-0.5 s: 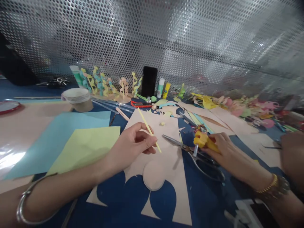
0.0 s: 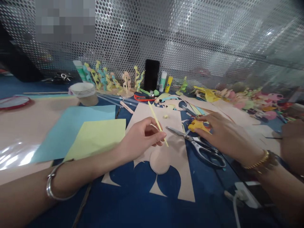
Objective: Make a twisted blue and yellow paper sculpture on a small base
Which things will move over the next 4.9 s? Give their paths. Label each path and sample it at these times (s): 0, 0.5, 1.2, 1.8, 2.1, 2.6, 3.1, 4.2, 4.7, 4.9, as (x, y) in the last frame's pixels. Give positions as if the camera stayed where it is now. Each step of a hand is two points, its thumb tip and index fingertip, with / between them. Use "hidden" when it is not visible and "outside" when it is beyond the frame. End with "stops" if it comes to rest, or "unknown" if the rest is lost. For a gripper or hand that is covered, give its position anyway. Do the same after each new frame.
thin rolled yellow paper stick: (158, 124) (170, 121) (172, 137) (172, 139) (172, 139) (172, 140) (174, 145) (174, 146) (175, 146) (172, 142)
left hand: (167, 133)/(161, 133) (173, 141)/(167, 141) (154, 196)/(160, 179) stops
right hand: (193, 130)/(197, 124) (171, 149)/(173, 138) (163, 153)/(165, 149) (163, 154)/(165, 151) (163, 154)/(165, 151) (164, 154)/(163, 153) (165, 156)/(163, 155) (164, 156)/(163, 158) (166, 157)/(163, 158) (167, 158)/(163, 155)

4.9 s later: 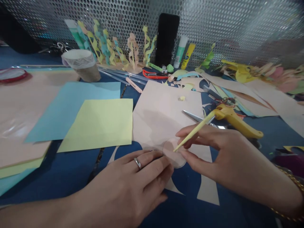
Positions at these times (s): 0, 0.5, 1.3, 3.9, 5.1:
thin rolled yellow paper stick: (195, 130) (193, 127) (187, 149) (181, 135) (187, 137)
yellow hot glue gun: (234, 119) (234, 119) (234, 119) (236, 121) (244, 128)
left hand: (167, 193)/(174, 171) (158, 168)/(169, 156) (184, 151)/(186, 153) (178, 146)/(180, 146) (150, 124)/(164, 122)
right hand: (186, 151)/(180, 146) (189, 146)/(186, 145) (281, 113)/(271, 101) (235, 129)/(242, 120) (180, 152)/(169, 153)

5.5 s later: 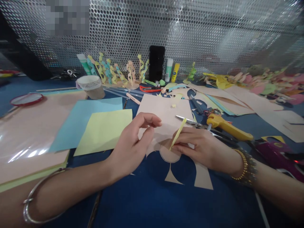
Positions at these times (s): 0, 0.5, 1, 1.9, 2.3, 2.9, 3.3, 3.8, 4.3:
thin rolled yellow paper stick: (178, 134) (179, 131) (191, 131) (190, 137) (189, 139) (169, 70) (170, 82) stops
small round pink paper base: (170, 152) (170, 152) (173, 153) (172, 151) (173, 151) (161, 106) (163, 101) stops
left hand: (150, 126)/(159, 123) (143, 119)/(152, 115) (179, 144)/(181, 139) (174, 145)/(177, 143) (176, 148)/(176, 137) (164, 97)/(164, 100) (168, 94)/(166, 94) (166, 97)/(165, 96) (166, 98)/(165, 95)
right hand: (175, 146)/(170, 151) (178, 150)/(171, 141) (214, 143)/(204, 130) (213, 151)/(203, 143) (212, 149)/(202, 141) (211, 147)/(201, 143) (209, 148)/(198, 144) (209, 149)/(198, 144) (205, 148)/(195, 145)

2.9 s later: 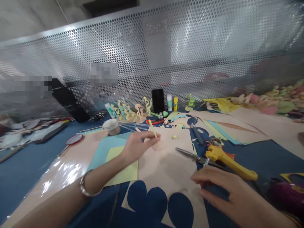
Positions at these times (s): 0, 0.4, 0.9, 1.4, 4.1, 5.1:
thin rolled yellow paper stick: (153, 130) (167, 122) (166, 122) stops
small round pink paper base: (158, 144) (166, 132) (166, 133) (166, 133) (165, 135) (165, 135)
light blue paper sheet: (105, 152) (105, 152) (105, 152) (105, 152) (145, 157) (169, 173)
left hand: (158, 139)/(160, 140) (168, 128)/(168, 126) (168, 129)/(167, 128) (167, 130)/(167, 127) (132, 206)/(150, 191) (152, 190)/(153, 196)
right hand: (201, 189)/(191, 183) (201, 189)/(190, 183) (201, 190)/(190, 184) (198, 189)/(188, 185) (204, 183)/(196, 168) (196, 194)/(197, 200)

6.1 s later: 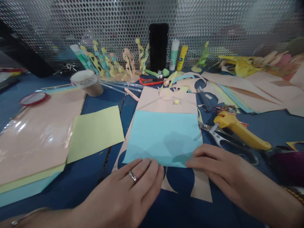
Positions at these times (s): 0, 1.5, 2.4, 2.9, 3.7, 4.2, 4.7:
left hand: (151, 189)/(166, 174) (160, 196)/(164, 170) (161, 199)/(163, 171) stops
right hand: (206, 169)/(184, 168) (187, 197)/(171, 178) (186, 201)/(169, 179) (182, 201)/(169, 179) (182, 201)/(169, 179) (186, 204)/(170, 182) (187, 210)/(174, 185)

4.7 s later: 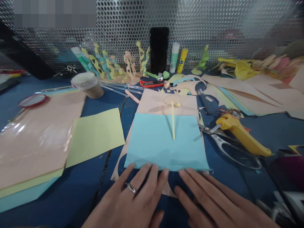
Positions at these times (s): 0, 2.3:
left hand: (163, 206)/(167, 176) (121, 184)/(126, 172)
right hand: (190, 217)/(176, 190) (225, 187)/(209, 176)

